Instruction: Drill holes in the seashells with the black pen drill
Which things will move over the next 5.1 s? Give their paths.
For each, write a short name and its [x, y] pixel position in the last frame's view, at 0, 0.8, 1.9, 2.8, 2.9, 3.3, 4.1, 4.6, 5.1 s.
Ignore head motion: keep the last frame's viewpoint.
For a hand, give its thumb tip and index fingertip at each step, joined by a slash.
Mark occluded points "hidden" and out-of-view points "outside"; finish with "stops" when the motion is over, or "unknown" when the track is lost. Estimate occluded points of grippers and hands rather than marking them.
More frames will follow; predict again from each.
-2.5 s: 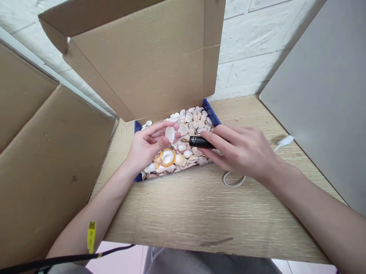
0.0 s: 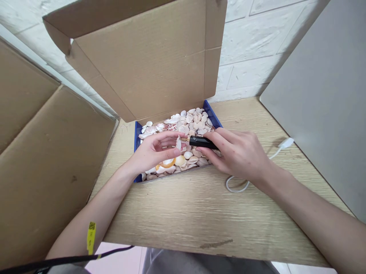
black pen drill with white cord: [202, 142] [207, 135] [207, 134] [206, 135] [207, 133] [205, 134] [208, 135] [204, 138] [201, 143]
left hand: [182, 153]/[186, 135] [174, 142]/[183, 131] [178, 148]/[186, 135] [178, 148]/[185, 137] [177, 149]/[183, 135] [178, 144]/[183, 133] [176, 150]/[183, 136] [179, 149]/[186, 138] [182, 158]/[186, 138]
right hand: [200, 149]/[207, 139] [207, 141]/[210, 130] [212, 137]/[206, 127] [212, 141]/[204, 132] [210, 139]/[206, 128] [204, 144]/[206, 128] [206, 141]/[209, 131] [210, 144]/[204, 135] [199, 152]/[202, 136]

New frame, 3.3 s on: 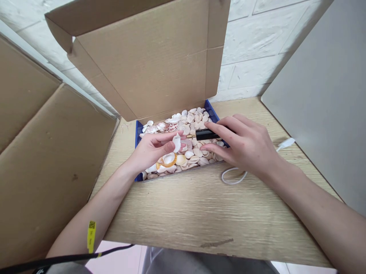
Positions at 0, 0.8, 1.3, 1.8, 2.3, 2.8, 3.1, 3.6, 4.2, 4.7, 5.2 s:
black pen drill with white cord: [207, 134] [209, 135] [206, 137] [202, 143] [203, 143] [205, 146] stops
white scalloped seashell: [177, 142] [178, 146] [179, 148] [179, 147] [179, 146] [181, 147] [181, 146] [181, 146] [180, 149] [180, 145] [179, 144]
left hand: [179, 143]/[184, 133] [178, 149]/[185, 136] [181, 148]/[187, 138] [183, 158]/[187, 137] [183, 154]/[187, 136] [184, 152]/[189, 139] [184, 153]/[189, 139] [184, 152]/[190, 139] [180, 144]/[188, 140] [185, 150]/[190, 138] [185, 151]/[188, 140]
right hand: [206, 143]/[207, 127] [207, 141]/[211, 131] [211, 143]/[206, 134] [201, 151]/[204, 136] [199, 150]/[200, 135] [202, 147]/[203, 140] [199, 149]/[202, 140] [198, 150]/[200, 142] [199, 151]/[202, 142] [198, 152]/[200, 142] [196, 155]/[200, 142]

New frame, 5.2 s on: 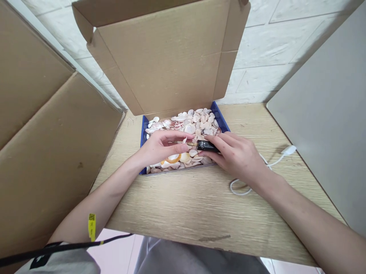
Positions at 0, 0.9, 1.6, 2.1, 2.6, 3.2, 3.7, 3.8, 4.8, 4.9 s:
black pen drill with white cord: [208, 146] [220, 136] [220, 136] stops
white scalloped seashell: [185, 142] [179, 134] [172, 136] stops
small pinkish-brown seashell: hidden hidden hidden hidden hidden hidden hidden hidden [157, 122] [164, 125]
left hand: [191, 148]/[195, 138] [177, 129]/[183, 123] [169, 129]/[175, 127] [164, 123]/[167, 120] unknown
right hand: [201, 153]/[206, 141] [213, 139]/[219, 135] stops

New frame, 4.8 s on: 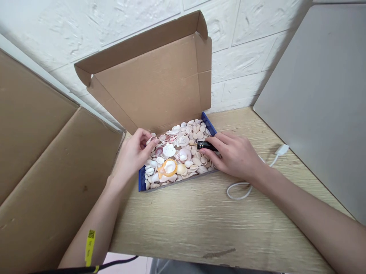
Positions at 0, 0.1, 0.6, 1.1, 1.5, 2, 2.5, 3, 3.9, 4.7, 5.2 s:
black pen drill with white cord: [208, 146] [207, 146] [206, 148] [204, 150] [205, 148] [203, 147] [203, 147] [203, 146] [205, 149] [204, 150] [197, 154]
small pinkish-brown seashell: [152, 139] [158, 141] [172, 147] [175, 148] [178, 151] [178, 152] [179, 153] [181, 154] stops
left hand: [159, 141]/[155, 140] [166, 143]/[165, 139] [177, 152]/[180, 143] [178, 153]/[179, 143] [179, 153]/[182, 145] [180, 154]/[181, 144] [182, 155]/[183, 146] [183, 157]/[184, 149] [184, 163]/[187, 149] stops
right hand: [203, 150]/[207, 144] [203, 151]/[207, 143] [202, 154]/[206, 146] [202, 155]/[204, 147] [201, 154]/[203, 144] [203, 153]/[201, 141] [203, 152]/[200, 140] [202, 153]/[204, 140] [200, 155]/[208, 146] [201, 158]/[200, 140] [204, 157]/[197, 149]

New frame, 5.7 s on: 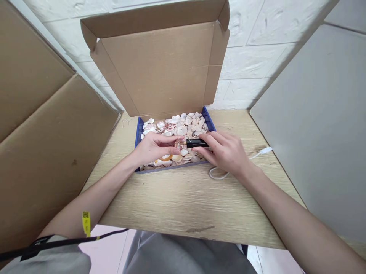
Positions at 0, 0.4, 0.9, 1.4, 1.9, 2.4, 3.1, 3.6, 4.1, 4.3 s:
black pen drill with white cord: [197, 143] [194, 146] [194, 146] [196, 139] [199, 139] [199, 136] [201, 138] stops
small pinkish-brown seashell: [178, 145] [176, 142] [177, 140] [172, 132] [172, 133] [174, 135] [175, 139] [177, 142] stops
left hand: [181, 152]/[184, 138] [182, 150]/[183, 135] [182, 148]/[183, 133] [177, 137]/[179, 126] [175, 136]/[177, 125] [177, 139]/[179, 128] [179, 144]/[183, 134] [181, 147]/[186, 137] [181, 144]/[185, 136] [181, 148]/[186, 138]
right hand: [195, 149]/[200, 139] [191, 151]/[193, 139] [189, 150]/[197, 146] [195, 144]/[198, 139] [197, 144]/[200, 138] [201, 141]/[201, 133] [201, 142]/[202, 134] [204, 141]/[202, 132] stops

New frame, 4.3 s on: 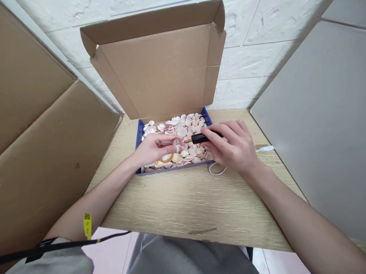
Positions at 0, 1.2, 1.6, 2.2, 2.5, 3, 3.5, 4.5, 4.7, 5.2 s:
black pen drill with white cord: [202, 138] [203, 140] [201, 139] [202, 140] [201, 140] [201, 140] [201, 138] [201, 140] [198, 146] [195, 147]
right hand: [204, 141]/[202, 132] [198, 146]/[205, 137] [202, 142]/[203, 134] [197, 147]/[204, 137] [201, 145]/[204, 135] [200, 145]/[205, 135] [202, 142]/[203, 135] [201, 145]/[203, 137] [195, 150]/[202, 146] [191, 153]/[196, 145]

